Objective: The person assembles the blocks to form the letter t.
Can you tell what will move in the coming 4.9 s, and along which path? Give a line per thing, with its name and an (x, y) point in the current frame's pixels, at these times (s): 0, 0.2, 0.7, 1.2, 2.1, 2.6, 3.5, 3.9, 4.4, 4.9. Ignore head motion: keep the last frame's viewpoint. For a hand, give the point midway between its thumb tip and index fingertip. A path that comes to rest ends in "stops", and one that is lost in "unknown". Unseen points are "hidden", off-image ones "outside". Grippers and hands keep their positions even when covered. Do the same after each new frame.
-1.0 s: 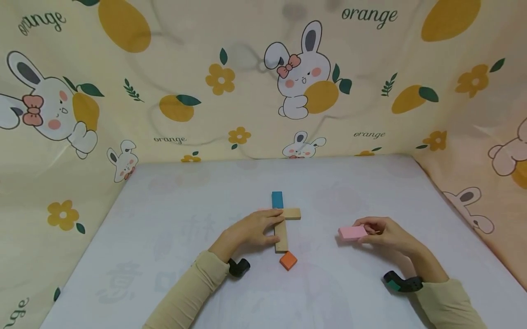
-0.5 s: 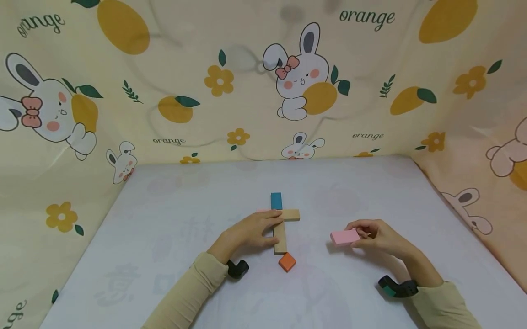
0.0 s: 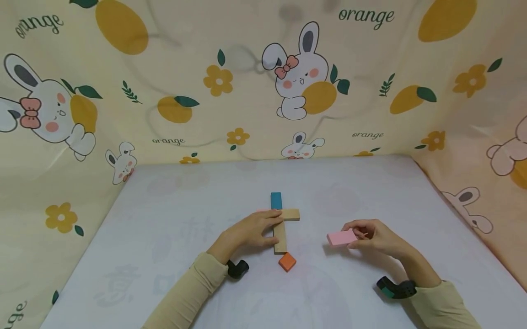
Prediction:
pink rectangular block: (342, 238) (341, 238) (336, 241) (332, 244) (323, 252) (319, 255) (315, 259) (313, 261) stops
right hand: (353, 239) (352, 241) (347, 243) (343, 246) (333, 253) (329, 256) (325, 261) (323, 262) stops

